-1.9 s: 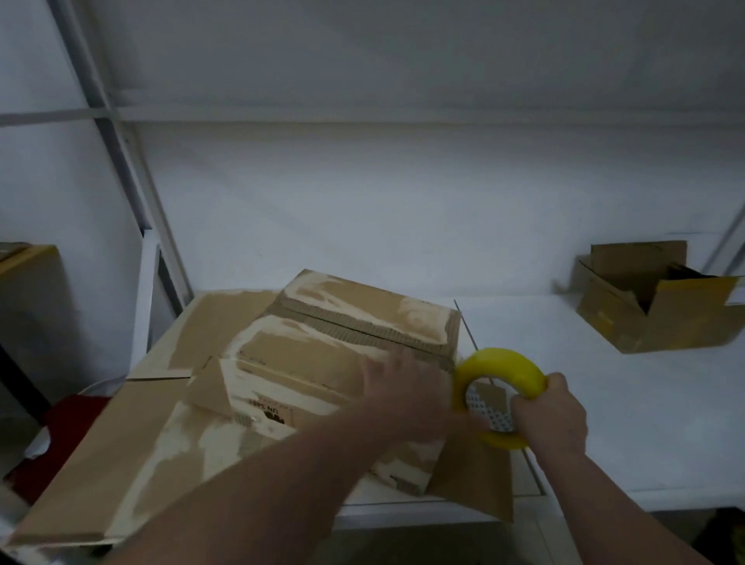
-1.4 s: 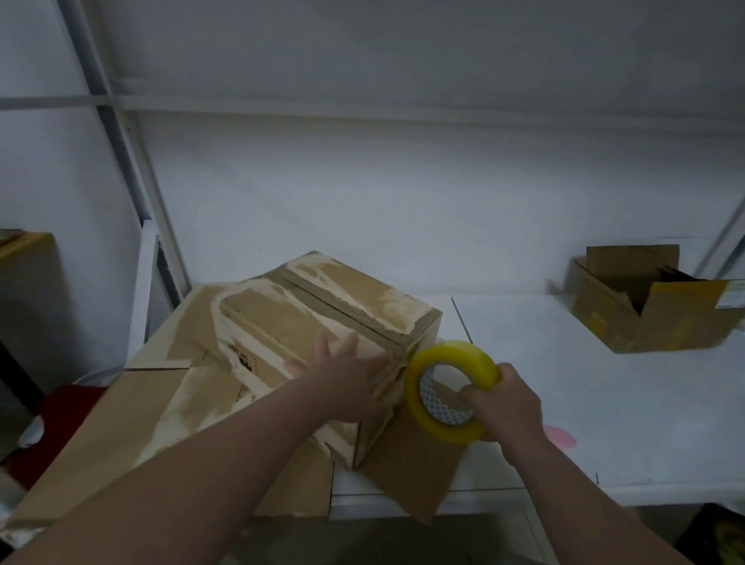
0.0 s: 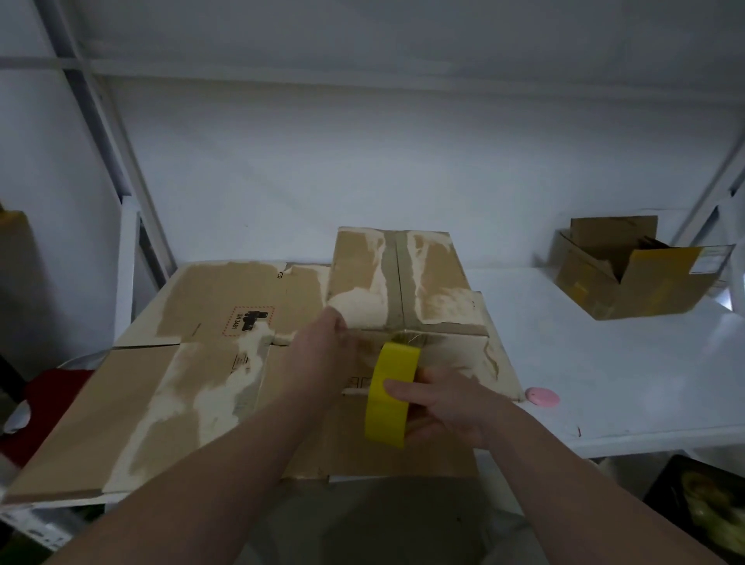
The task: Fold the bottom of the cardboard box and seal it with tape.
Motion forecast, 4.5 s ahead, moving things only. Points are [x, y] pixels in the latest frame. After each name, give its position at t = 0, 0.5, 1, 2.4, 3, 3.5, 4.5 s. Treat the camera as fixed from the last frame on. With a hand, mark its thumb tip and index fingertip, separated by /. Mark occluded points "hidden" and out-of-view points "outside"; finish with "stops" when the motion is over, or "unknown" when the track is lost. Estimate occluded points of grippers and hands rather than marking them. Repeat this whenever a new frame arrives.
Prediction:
yellow tape roll: [391, 394] [406, 408] [396, 405] [383, 430] [404, 421] [416, 418] [404, 420]
small pink cutter: [541, 396] [541, 396] [541, 396] [541, 396] [541, 396] [541, 396] [471, 285]
left hand: [351, 325]/[345, 330] [424, 377]/[401, 370] [417, 375]/[406, 360] [413, 390]/[400, 374] [416, 366]/[403, 366] [425, 360]/[404, 366] [415, 368]/[402, 365]
right hand: [381, 383]/[382, 380] [428, 336]/[448, 344] [398, 333]/[407, 299] [392, 345]/[420, 307] [389, 350]/[420, 298] [519, 324]/[499, 349] [442, 305]/[454, 274]

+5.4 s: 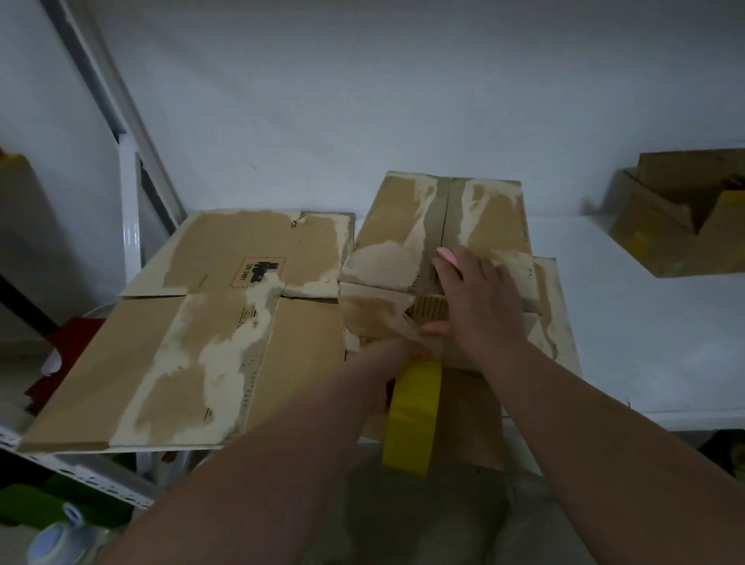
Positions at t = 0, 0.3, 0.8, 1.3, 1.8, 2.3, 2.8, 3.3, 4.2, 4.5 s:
worn brown cardboard box: [433, 268] [436, 267] [440, 268] [440, 268] [440, 268] [436, 266] [437, 268] [437, 266] [419, 288] [419, 288]
yellow tape roll: [412, 415] [418, 414] [413, 414] [411, 415] [408, 412] [404, 413] [399, 412] [367, 414] [383, 411] [392, 411]
small pink cutter: [447, 256] [454, 249] [447, 325] [434, 333] [450, 337] [454, 259] [443, 268] [441, 265] hidden hidden
left hand: [435, 354]/[435, 365] [430, 353]/[431, 363] [430, 350]/[430, 363] [436, 355]/[436, 364] [432, 352]/[433, 364] [429, 351]/[429, 365] [430, 349]/[427, 358] [413, 352]/[403, 360] [402, 364]/[406, 352] [394, 348]/[395, 348]
right hand: [416, 323]/[437, 245] [426, 284]/[438, 244] [434, 321]/[429, 321] [426, 323]/[425, 328] [445, 334]/[447, 339] [435, 303]/[442, 258] [424, 341]/[446, 280] [432, 362]/[444, 280] [399, 326]/[394, 337] [394, 322]/[390, 332]

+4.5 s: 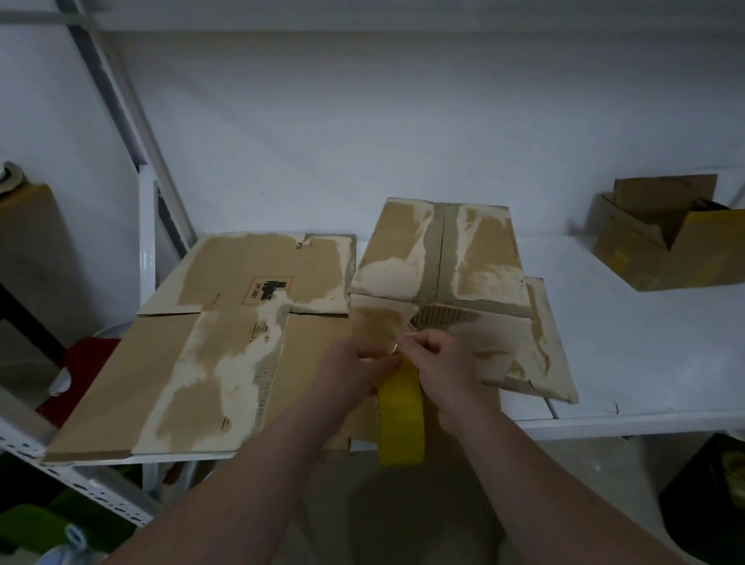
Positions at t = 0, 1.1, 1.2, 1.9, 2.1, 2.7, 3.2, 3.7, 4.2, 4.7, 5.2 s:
worn brown cardboard box: [440, 285] [440, 285] [440, 285] [440, 285] [440, 285] [440, 285] [440, 285] [440, 285] [417, 299] [446, 286] [459, 294]
yellow tape roll: [400, 411] [436, 254] [444, 250] [424, 239] [444, 245] [428, 264] [425, 270] [424, 271] [432, 265] [527, 277] [559, 292]
small pink cutter: hidden hidden hidden hidden hidden [472, 201] [464, 208] [466, 212] [484, 233] [560, 205] [552, 218]
right hand: [400, 331]/[396, 341] [431, 269]/[456, 258] [448, 262]/[467, 254] [441, 240]/[453, 238] [464, 242]/[486, 222] [447, 254]/[454, 210] [443, 264]/[448, 214] [446, 260]/[451, 216] [454, 266]/[469, 234] [543, 259]/[536, 209] [582, 266]/[545, 226]

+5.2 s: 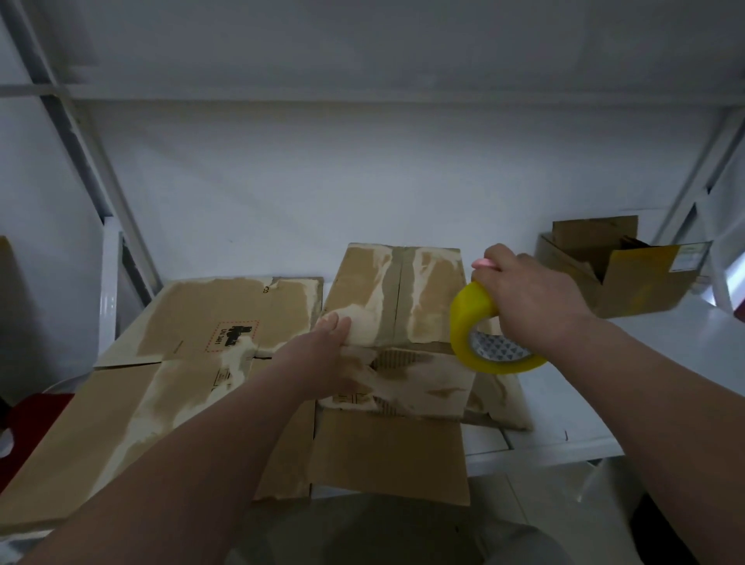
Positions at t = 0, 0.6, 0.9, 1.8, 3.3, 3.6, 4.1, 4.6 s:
worn brown cardboard box: [398, 338] [403, 333] [406, 332] [410, 324] [462, 314] [466, 319] stops
yellow tape roll: [495, 330] [530, 382] [527, 386] [521, 407] [465, 420] [403, 399] [406, 414] [387, 410]
small pink cutter: [483, 264] [502, 322] [501, 329] [497, 346] [489, 345] [465, 344] [446, 354] [462, 316]
left hand: [364, 385]/[350, 311] [366, 389]/[358, 315] [365, 388]/[362, 316] [473, 412]/[484, 336] [433, 350]/[421, 334] [415, 325]/[378, 319] [420, 365]/[403, 346] [407, 369]/[413, 356]
right hand: [511, 306]/[479, 271] [519, 355]/[494, 327] [521, 363]/[491, 334] [508, 373]/[490, 352] [454, 394]/[470, 362] [401, 359]/[443, 336] [405, 373]/[434, 341] [453, 352]/[441, 320]

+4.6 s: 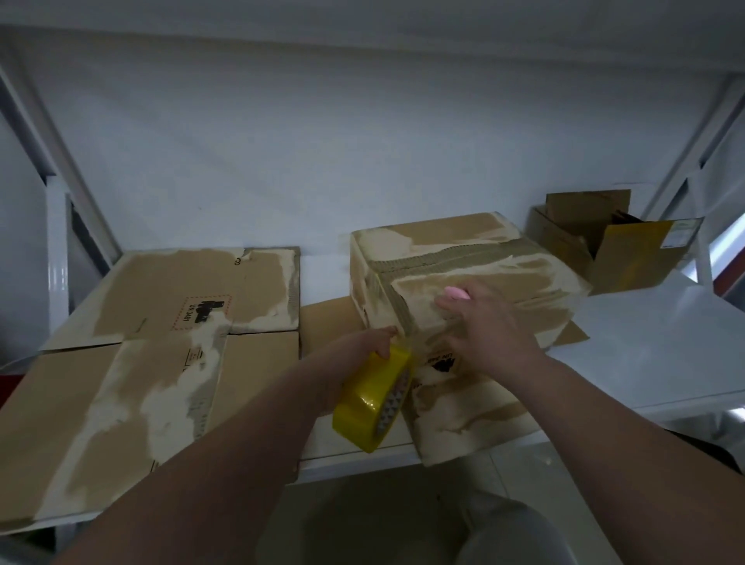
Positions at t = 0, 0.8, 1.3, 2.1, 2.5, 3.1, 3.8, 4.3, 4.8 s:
worn brown cardboard box: [466, 297] [475, 306] [472, 308] [464, 306] [470, 304] [475, 313] stops
yellow tape roll: [375, 395] [361, 374] [355, 377] [365, 418] [364, 394] [358, 389] stops
small pink cutter: [456, 294] [422, 278] [398, 270] [388, 273] [390, 271] [391, 289] [363, 330] [365, 330] [370, 309]
left hand: [397, 352]/[402, 336] [380, 331]/[385, 331] [381, 335]/[362, 319] [383, 364]/[388, 371] [376, 345]/[373, 347] [373, 341]/[372, 338] [366, 334]/[371, 341] stops
right hand: [446, 332]/[433, 297] [393, 308]/[415, 297] [367, 293]/[381, 277] [357, 322]/[371, 277] [360, 314]/[379, 272] [393, 298]/[374, 265] [356, 330]/[368, 332] [366, 345]/[367, 333] [397, 327]/[377, 312]

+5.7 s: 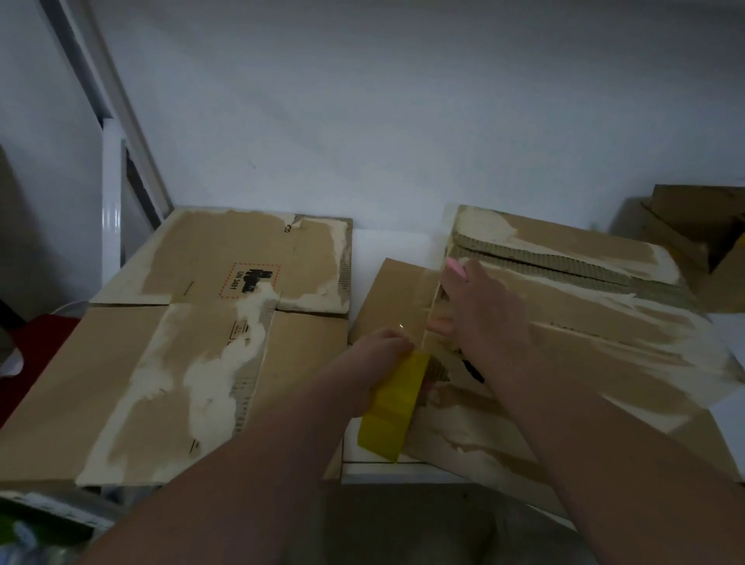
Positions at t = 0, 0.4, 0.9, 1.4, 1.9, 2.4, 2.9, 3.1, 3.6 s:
yellow tape roll: [393, 404] [370, 391] [352, 410] [350, 418] [350, 410] [290, 367] [212, 357] [209, 357] [216, 361]
small pink cutter: [455, 268] [438, 285] [413, 336] [402, 342] [399, 337] [350, 356] [309, 371] [316, 376] hidden
left hand: [416, 343]/[418, 343] [394, 328]/[393, 328] [373, 367]/[350, 321] [353, 363]/[362, 349] [348, 352]/[350, 355] [292, 308]/[292, 318] [260, 362]/[276, 344] [297, 338]/[307, 312] [370, 357]/[368, 343]
right hand: [432, 310]/[444, 277] [402, 310]/[410, 309] [376, 339]/[379, 357] [364, 348]/[367, 361] [357, 345]/[359, 363] [366, 335]/[348, 318] [317, 359]/[322, 329] [402, 287]/[400, 248] [427, 309]/[466, 273]

